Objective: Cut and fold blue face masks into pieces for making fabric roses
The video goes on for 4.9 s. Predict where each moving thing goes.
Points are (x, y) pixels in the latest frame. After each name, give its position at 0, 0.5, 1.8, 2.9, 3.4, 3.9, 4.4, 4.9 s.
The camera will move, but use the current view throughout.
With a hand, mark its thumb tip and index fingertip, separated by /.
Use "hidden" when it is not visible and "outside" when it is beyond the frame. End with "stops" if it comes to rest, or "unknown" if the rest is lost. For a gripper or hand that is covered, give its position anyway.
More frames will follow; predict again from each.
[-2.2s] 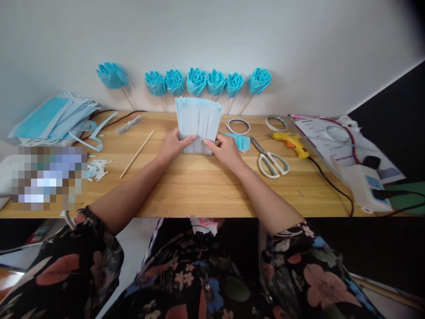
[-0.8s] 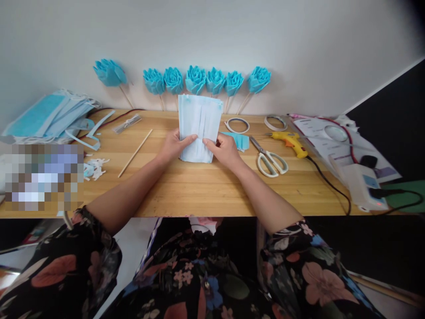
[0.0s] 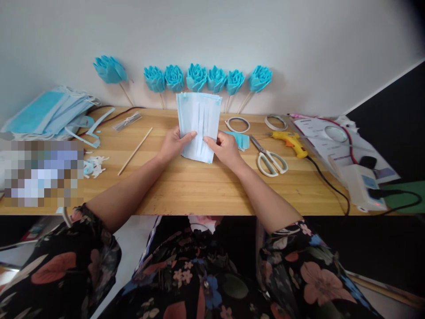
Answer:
stack of pale trimmed face masks: (199, 127) (199, 123) (187, 124) (178, 134) stops
bright blue mask fabric piece: (238, 140) (238, 140) (228, 139) (201, 138) (200, 140) (205, 142) (202, 131) (198, 147)
left hand: (197, 132)/(195, 130) (197, 132)/(194, 129) (183, 128)/(180, 120) (202, 132)/(198, 138) (201, 134)/(195, 140) (205, 139)/(198, 142) (188, 121)/(182, 128) (194, 128)/(190, 130)
right hand: (205, 138)/(211, 145) (206, 137)/(204, 134) (231, 140)/(230, 132) (208, 142)/(208, 132) (209, 129)/(203, 126) (214, 130)/(217, 136) (216, 130)/(219, 133) (218, 127)/(210, 124)

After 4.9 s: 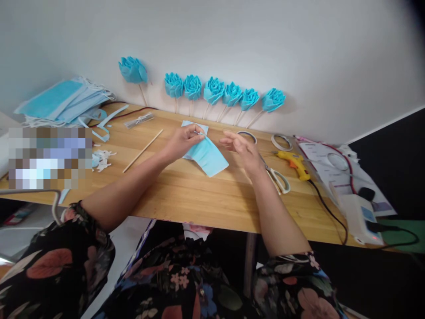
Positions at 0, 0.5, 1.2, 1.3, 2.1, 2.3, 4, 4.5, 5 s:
bright blue mask fabric piece: (208, 156) (218, 152) (207, 142) (207, 143) (219, 152) (221, 138) (251, 155) (212, 166) (227, 160)
left hand: (206, 137)/(201, 138) (214, 135)/(214, 142) (207, 130)/(199, 143) (207, 130)/(202, 142) (219, 149)/(225, 140) (238, 177)/(238, 179) (189, 251)/(193, 250) unknown
right hand: (230, 140)/(221, 135) (219, 144)/(217, 149) (210, 156)/(215, 160) (209, 157)/(215, 161) (229, 137)/(228, 146) (230, 136)/(228, 145) (242, 135)/(237, 142) (219, 150)/(219, 154) (225, 145)/(224, 150)

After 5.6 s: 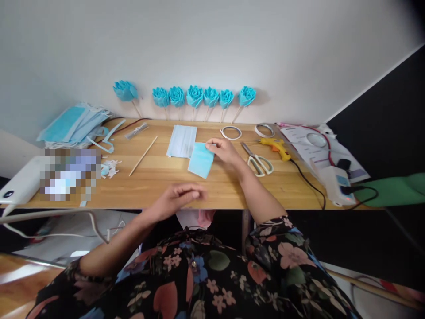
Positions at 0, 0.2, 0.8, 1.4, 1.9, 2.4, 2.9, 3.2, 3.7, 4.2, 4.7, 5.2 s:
bright blue mask fabric piece: (201, 159) (201, 161) (206, 155) (213, 139) (214, 137) (214, 138) (215, 139) (217, 140) (222, 146) (210, 154) (205, 141) (200, 143)
left hand: (200, 193)/(208, 193) (205, 155)/(201, 137) (211, 145)/(210, 148) (205, 136)/(198, 142) (203, 134)/(199, 138) (204, 133)/(197, 141) (205, 134)/(197, 141) (210, 137)/(201, 144) (216, 154)/(210, 154) (215, 146)/(211, 151) (200, 130)/(199, 138) (195, 128)/(192, 139)
right hand: (206, 146)/(207, 150) (205, 147)/(205, 151) (210, 140)/(210, 143) (228, 128)/(227, 133) (227, 128)/(226, 135) (228, 128)/(227, 134) (228, 128)/(227, 133) (232, 126)/(229, 131) (230, 128)/(228, 132) (212, 142)/(211, 144) (205, 148)/(209, 151) (197, 158)/(205, 162)

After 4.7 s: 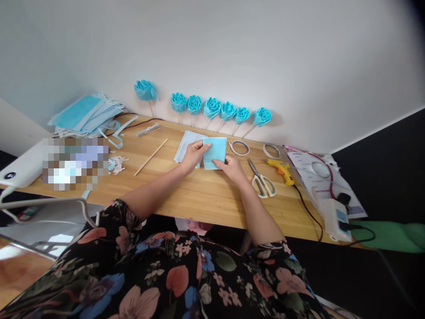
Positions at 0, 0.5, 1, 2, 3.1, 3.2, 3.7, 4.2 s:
bright blue mask fabric piece: (214, 153) (209, 154) (212, 168) (213, 175) (206, 182) (207, 179) (210, 170) (210, 155)
left hand: (214, 144)/(210, 150) (207, 139)/(202, 148) (220, 155)/(215, 161) (169, 146)/(169, 142) (218, 152)/(216, 144) (225, 156)/(222, 148) (223, 163)/(216, 164) (214, 144)/(210, 148)
right hand: (213, 160)/(216, 163) (204, 169)/(210, 173) (222, 152)/(220, 158) (216, 159)/(217, 165) (208, 165)/(213, 171) (211, 161)/(214, 168) (218, 155)/(217, 161) (210, 162)/(215, 166)

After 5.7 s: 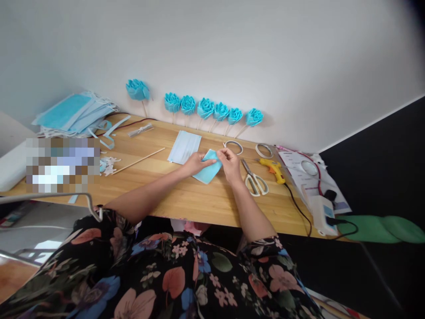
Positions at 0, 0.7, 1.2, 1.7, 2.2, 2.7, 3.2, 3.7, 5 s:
bright blue mask fabric piece: (208, 167) (206, 151) (206, 160) (211, 169) (217, 169) (211, 171) (210, 158) (206, 153) (219, 164)
left hand: (218, 160)/(211, 164) (207, 143)/(203, 152) (212, 149)/(206, 157) (219, 167)/(208, 172) (221, 181)/(208, 182) (218, 159)/(213, 166) (212, 149)/(206, 156) (204, 142)/(197, 151) (221, 174)/(209, 174)
right hand: (217, 152)/(217, 155) (205, 161)/(209, 164) (214, 153)/(212, 157) (218, 151)/(219, 158) (221, 150)/(221, 156) (215, 155)/(215, 159) (212, 158)/(211, 153) (202, 164)/(209, 168) (226, 147)/(226, 151)

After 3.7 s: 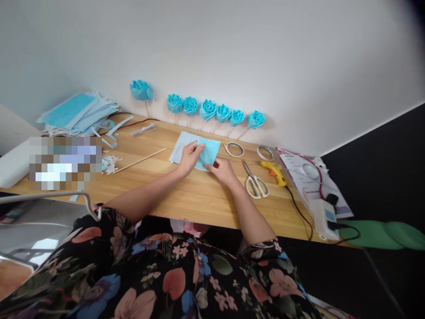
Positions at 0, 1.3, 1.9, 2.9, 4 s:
bright blue mask fabric piece: (207, 154) (220, 166) (214, 167) (207, 153) (219, 166)
left hand: (206, 143)/(198, 152) (223, 175)/(210, 175) (216, 151)/(212, 160) (206, 143)/(201, 149) (219, 179)/(212, 178)
right hand: (204, 165)/(210, 169) (228, 148)/(227, 153) (220, 153)/(221, 157) (198, 169)/(207, 173) (227, 149)/(227, 154)

